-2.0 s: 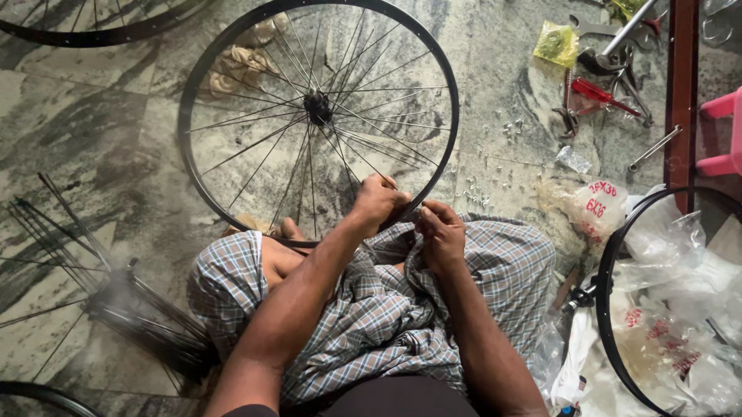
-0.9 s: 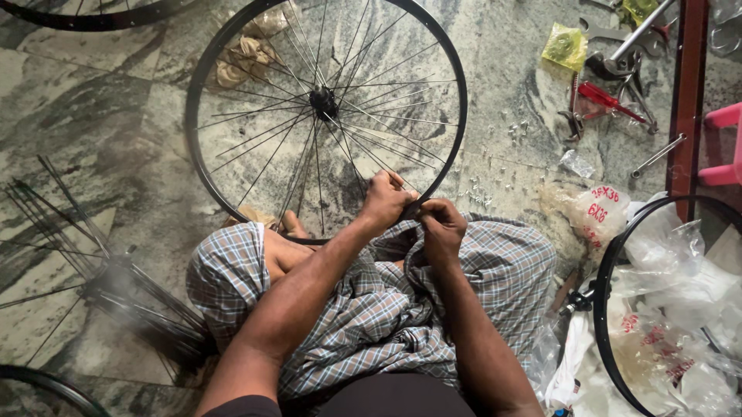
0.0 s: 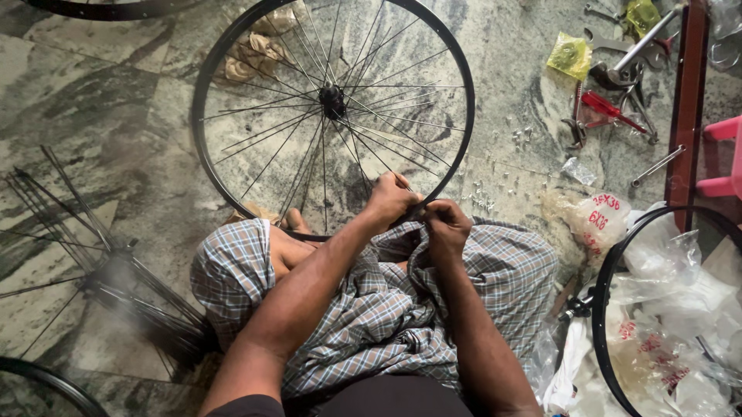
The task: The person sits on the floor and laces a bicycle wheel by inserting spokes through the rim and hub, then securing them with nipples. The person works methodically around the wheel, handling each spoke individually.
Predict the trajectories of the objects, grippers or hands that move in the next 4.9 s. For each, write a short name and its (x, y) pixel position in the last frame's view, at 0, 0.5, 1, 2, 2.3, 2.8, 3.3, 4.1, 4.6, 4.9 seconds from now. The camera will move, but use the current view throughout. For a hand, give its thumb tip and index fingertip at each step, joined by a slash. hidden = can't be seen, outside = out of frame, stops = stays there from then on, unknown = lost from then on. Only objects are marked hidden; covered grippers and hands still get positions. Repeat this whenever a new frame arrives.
left hand: (419, 198)/(407, 187) (419, 197)/(407, 185) (419, 195)/(406, 196) (421, 189)/(420, 197) (422, 193)/(419, 197) (423, 195)/(420, 195) (422, 194)/(419, 198) stops

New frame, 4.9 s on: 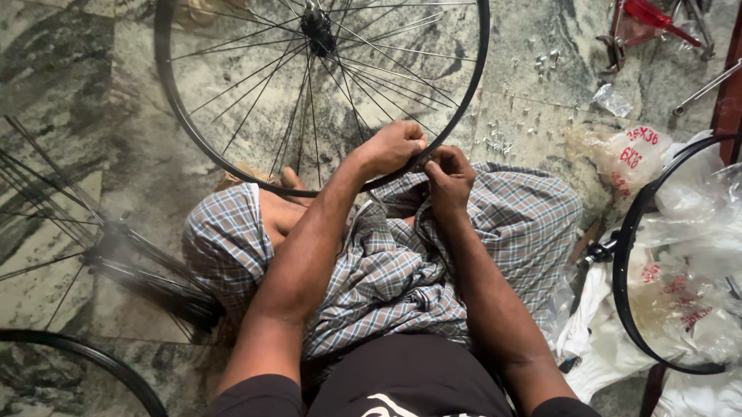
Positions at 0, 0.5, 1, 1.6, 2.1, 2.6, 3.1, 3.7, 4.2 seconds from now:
right hand: (427, 161)/(431, 156) (427, 162)/(429, 157) (425, 162)/(428, 157) (427, 163)/(428, 158) (424, 163)/(429, 155) (422, 159)/(423, 154) (421, 161)/(425, 155) (424, 158)/(425, 156) (454, 89)/(474, 65)

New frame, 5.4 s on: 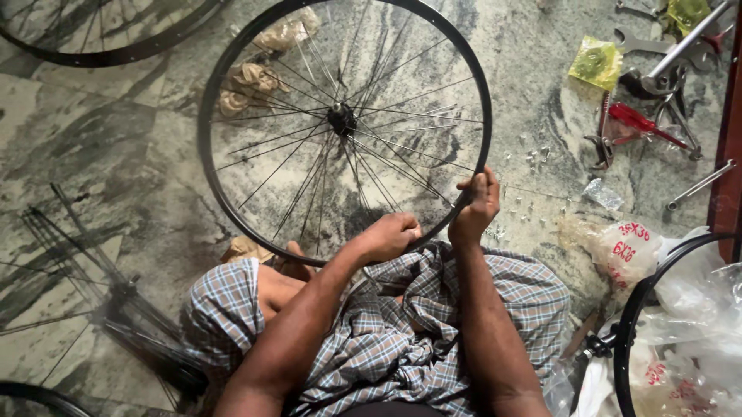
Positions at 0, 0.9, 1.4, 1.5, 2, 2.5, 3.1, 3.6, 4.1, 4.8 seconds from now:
black spoked bicycle wheel: (342, 123) (328, 120) (348, 111) (350, 108) (416, 130) (420, 204) (375, 156) (365, 140) (350, 129) (360, 125)
tan cloth rag: (250, 89) (250, 89) (250, 89) (250, 89) (250, 89) (250, 89) (250, 89) (250, 89) (250, 89) (384, 213)
left hand: (425, 232)/(418, 234) (401, 250)/(402, 247) (421, 278)/(414, 272) (430, 305)/(422, 300) (384, 211)/(372, 180) (411, 248)/(402, 200) (381, 206)/(376, 148) (374, 172)/(365, 156) (372, 163)/(371, 159) (367, 171)/(364, 169)
right hand: (481, 180)/(478, 168) (366, 166)/(367, 154) (364, 127)/(363, 116) (370, 112)/(375, 122) (437, 137)/(442, 145) (421, 210)/(410, 207) (385, 105)/(399, 112) (367, 98)/(372, 93) (385, 165)/(388, 166) (411, 232)/(414, 236)

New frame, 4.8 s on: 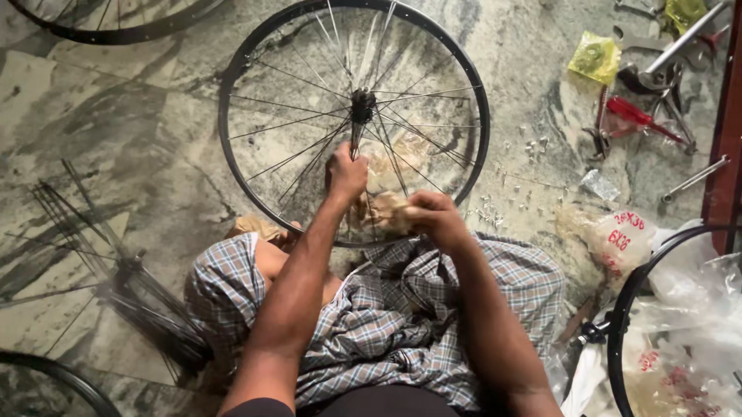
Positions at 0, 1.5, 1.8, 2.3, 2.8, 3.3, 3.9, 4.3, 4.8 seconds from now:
black spoked bicycle wheel: (361, 111) (375, 96) (376, 97) (370, 103) (368, 112) (368, 112) (368, 112) (368, 112) (392, 104)
tan cloth rag: (383, 212) (391, 197) (381, 221) (130, 179) (7, 179) stops
left hand: (366, 154)/(363, 153) (403, 229)/(404, 221) (393, 272)/(388, 271) (86, 243)/(60, 241) (335, 342)/(340, 329) (237, 280)/(189, 241) (415, 338)/(407, 321) (394, 394)/(397, 383) (371, 134)/(362, 127)
right hand: (408, 211)/(411, 216) (445, 196)/(448, 204) (446, 194)/(450, 203) (447, 200)/(456, 205) (435, 303)/(449, 284) (414, 308)/(410, 306) outside (401, 262)/(400, 264) (411, 176)/(422, 167)

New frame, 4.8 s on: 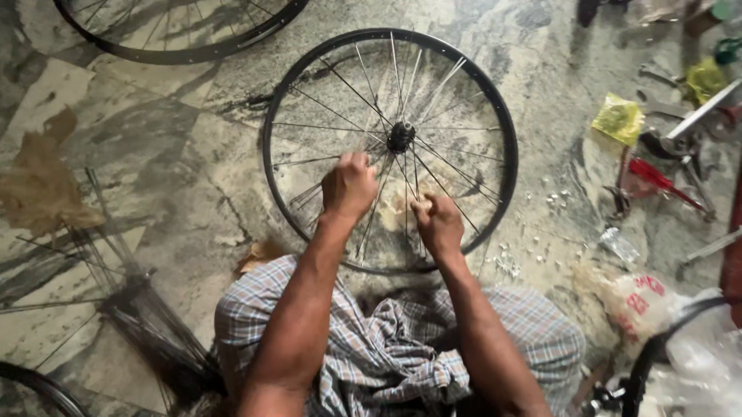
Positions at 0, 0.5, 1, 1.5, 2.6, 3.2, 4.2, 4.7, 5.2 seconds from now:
black spoked bicycle wheel: (398, 140) (393, 130) (378, 135) (378, 135) (385, 136) (385, 140) (389, 146) (358, 138) (343, 133)
left hand: (376, 168)/(368, 160) (373, 166)/(371, 169) (383, 184)/(382, 184) (392, 187)/(388, 187) (394, 210)/(382, 195) (386, 192)/(392, 194) (407, 256)/(386, 259) (412, 229)/(406, 243) (406, 225)/(395, 230)
right hand: (415, 207)/(426, 199) (416, 217)/(418, 213) (422, 208)/(430, 212) (403, 216)/(409, 221) (392, 235)/(397, 225) (390, 222)/(395, 217) (439, 240)/(440, 238) (429, 212)/(437, 216) (419, 204)/(428, 208)

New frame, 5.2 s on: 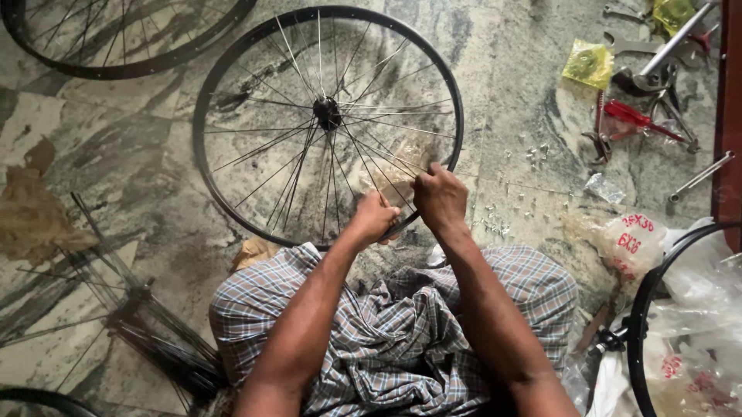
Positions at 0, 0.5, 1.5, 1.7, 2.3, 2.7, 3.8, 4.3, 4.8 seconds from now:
black spoked bicycle wheel: (328, 117) (333, 107) (329, 103) stops
left hand: (400, 206)/(390, 212) (400, 198)/(392, 201) (404, 190)/(399, 193) (405, 192)/(399, 195) (405, 192)/(398, 197) (408, 204)/(401, 196) (418, 204)/(406, 210) (413, 200)/(402, 205) (415, 189)/(405, 195)
right hand: (412, 184)/(422, 187) (454, 154)/(452, 155) (424, 216)/(423, 211) (417, 218)/(418, 214) (410, 220)/(418, 217) stops

